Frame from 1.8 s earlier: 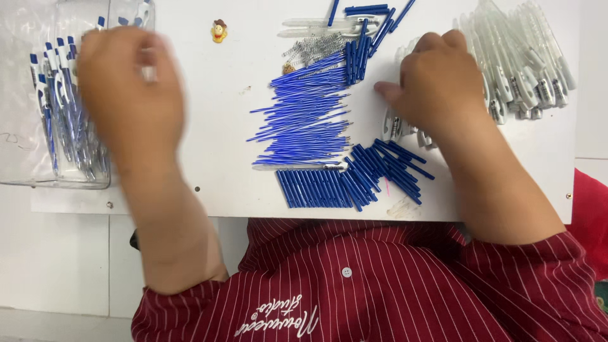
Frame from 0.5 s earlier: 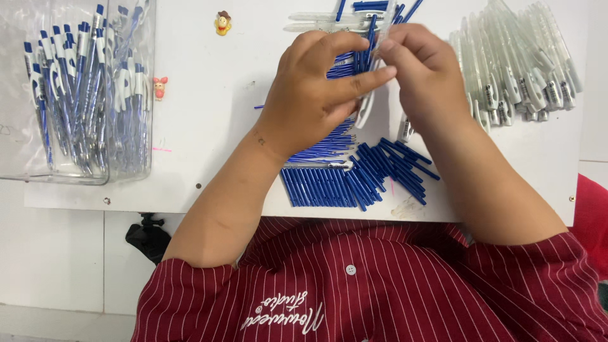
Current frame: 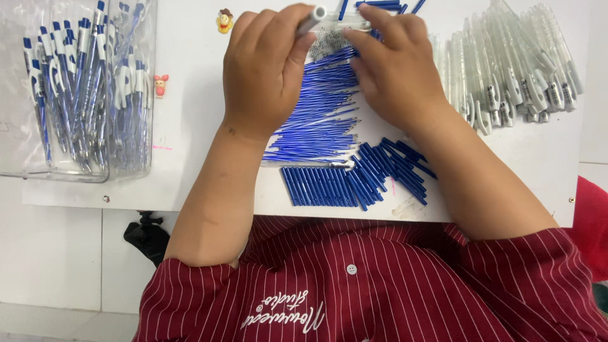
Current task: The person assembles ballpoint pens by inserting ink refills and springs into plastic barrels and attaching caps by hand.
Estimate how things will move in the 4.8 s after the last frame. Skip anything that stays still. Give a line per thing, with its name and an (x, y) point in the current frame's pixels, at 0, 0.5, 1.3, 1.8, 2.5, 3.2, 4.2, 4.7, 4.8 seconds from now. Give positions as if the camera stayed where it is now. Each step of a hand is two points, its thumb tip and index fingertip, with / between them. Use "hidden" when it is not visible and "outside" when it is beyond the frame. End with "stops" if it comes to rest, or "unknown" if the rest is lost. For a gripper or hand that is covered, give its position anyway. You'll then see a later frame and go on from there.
clear pen barrel with white clip: (309, 22) (333, 34) (339, 46) (345, 56) (339, 62) (339, 70) (296, 21) (308, 25) (324, 35)
small metal spring: hidden hidden (370, 42) (363, 54) (356, 57) (358, 58) hidden hidden hidden
thin blue ink refill: hidden hidden hidden hidden hidden hidden hidden (320, 114) (373, 76)
left hand: (310, 31)/(310, 14) (325, 48)/(325, 30) (329, 57)/(334, 39) (331, 67)/(341, 47) (342, 80)/(350, 52) (342, 75)/(346, 71) (291, 34)/(310, 16) (308, 36)/(312, 22) (326, 47)/(332, 29)
right hand: (358, 57)/(347, 32) (352, 59)/(350, 55) (387, 46)/(384, 41) (371, 52)/(368, 45) (367, 62)/(370, 55) (367, 62)/(369, 58) (329, 120)/(326, 110) (363, 89)/(358, 90) (383, 73)/(377, 76)

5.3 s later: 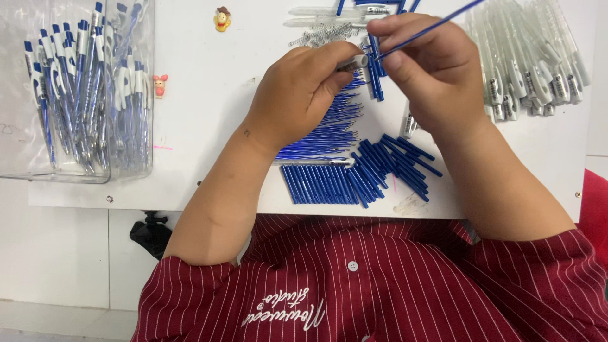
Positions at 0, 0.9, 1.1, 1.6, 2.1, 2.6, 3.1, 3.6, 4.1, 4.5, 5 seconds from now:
clear pen barrel with white clip: (351, 64) (330, 45) (328, 39) (337, 51) (340, 55) (344, 60) (340, 60) (345, 71) (342, 67) (344, 70) (342, 74)
dark blue pen plunger tube: hidden hidden hidden (374, 67) (372, 64) (393, 45) (378, 50) (366, 67) (368, 66) stops
left hand: (353, 72)/(360, 60) (336, 57)/(338, 34) (328, 50)/(331, 25) (337, 62)/(340, 39) (338, 66)/(340, 44) (344, 70)/(351, 48) (340, 70)/(346, 45) (348, 82)/(355, 60) (344, 75)/(345, 60) (346, 80)/(345, 64) (346, 84)/(348, 65)
right hand: (385, 55)/(387, 45) (380, 59)/(375, 54) (365, 75)/(384, 71) (377, 75)/(389, 76) (383, 67)/(393, 72) (393, 50)/(414, 27) (379, 49)/(374, 47) (368, 61)/(364, 95) (376, 53)/(370, 66) (376, 50)/(376, 89) (366, 69)/(368, 74)

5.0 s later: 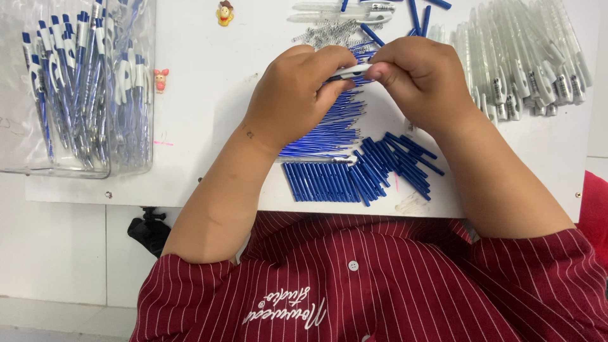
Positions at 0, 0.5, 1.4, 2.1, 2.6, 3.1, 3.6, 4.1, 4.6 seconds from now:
clear pen barrel with white clip: (347, 72) (343, 64) (294, 38) (81, 50) hidden hidden hidden hidden hidden
clear pen barrel with white clip: hidden hidden hidden hidden hidden (384, 36) (308, 2) (322, 48) (326, 45)
left hand: (350, 82)/(353, 63) (347, 74)/(347, 56) (299, 43)/(302, 28) (108, 51)/(74, 34) (318, 53)/(317, 55) (391, 99)/(384, 39) (309, 42)/(337, 18) (332, 61)/(339, 32) (317, 45)/(312, 42)
right hand: (371, 67)/(372, 72) (379, 52)/(377, 66) (433, 5)/(424, 14) (415, 52)/(444, 58) (419, 67)/(438, 53) (385, 45)/(378, 46) (388, 38)/(389, 28) (361, 65)/(365, 68) (388, 39)/(389, 39)

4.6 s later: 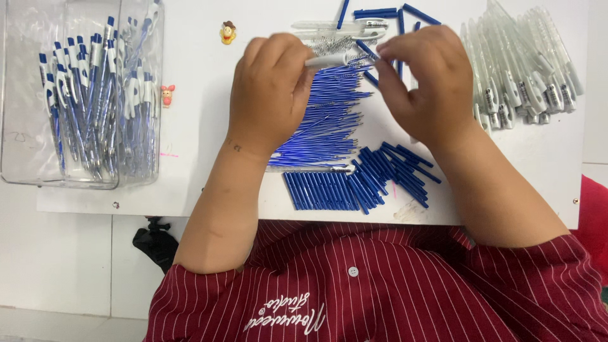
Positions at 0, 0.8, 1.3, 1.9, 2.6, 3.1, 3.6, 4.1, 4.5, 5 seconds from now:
clear pen barrel with white clip: (323, 62) (328, 67) (327, 47) (332, 52) (339, 61) (352, 70) (351, 68) (345, 57) (344, 58) (345, 66)
thin blue ink refill: hidden hidden hidden hidden (397, 64) (429, 32) (433, 32) (387, 39) hidden hidden
dark blue pen plunger tube: hidden hidden hidden hidden hidden hidden hidden hidden (371, 73) (420, 34)
left hand: (315, 62)/(310, 59) (298, 69)/(317, 60) (314, 65)/(318, 42) (320, 66)/(321, 50) (326, 76)/(330, 56) (339, 83)/(347, 68) (343, 80)/(348, 80) (334, 75)/(345, 62) (334, 75)/(336, 56) (340, 85)/(340, 78)
right hand: (382, 55)/(383, 56) (372, 69)/(377, 73) (355, 87)/(350, 78) (322, 122)/(315, 123) (400, 64)/(400, 64) (402, 50)/(405, 46) (385, 61)/(381, 47) (381, 71)/(375, 47) (373, 79)/(375, 73) (433, 27)/(440, 14)

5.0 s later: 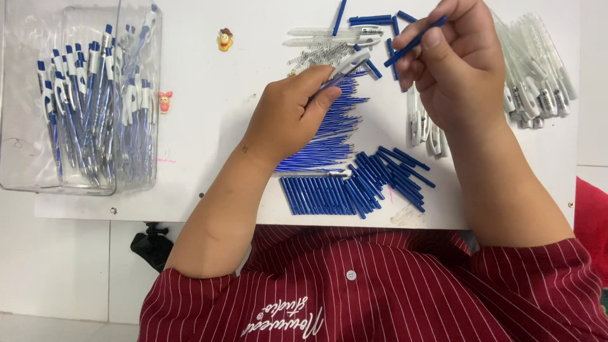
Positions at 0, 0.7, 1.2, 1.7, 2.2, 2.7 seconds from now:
clear pen barrel with white clip: (342, 71) (344, 76) (348, 75) stops
dark blue pen plunger tube: (415, 41) (389, 56) (383, 61) (379, 67) stops
left hand: (337, 90)/(337, 83) (336, 93)/(326, 104) (338, 92)/(322, 112) (335, 93)/(328, 105) (336, 96)/(329, 105) (337, 95)/(345, 88)
right hand: (428, 34)/(434, 21) (395, 51)/(386, 50) (386, 62)/(372, 50) (379, 69)/(378, 64) (383, 60)/(383, 78) (383, 65)/(374, 62)

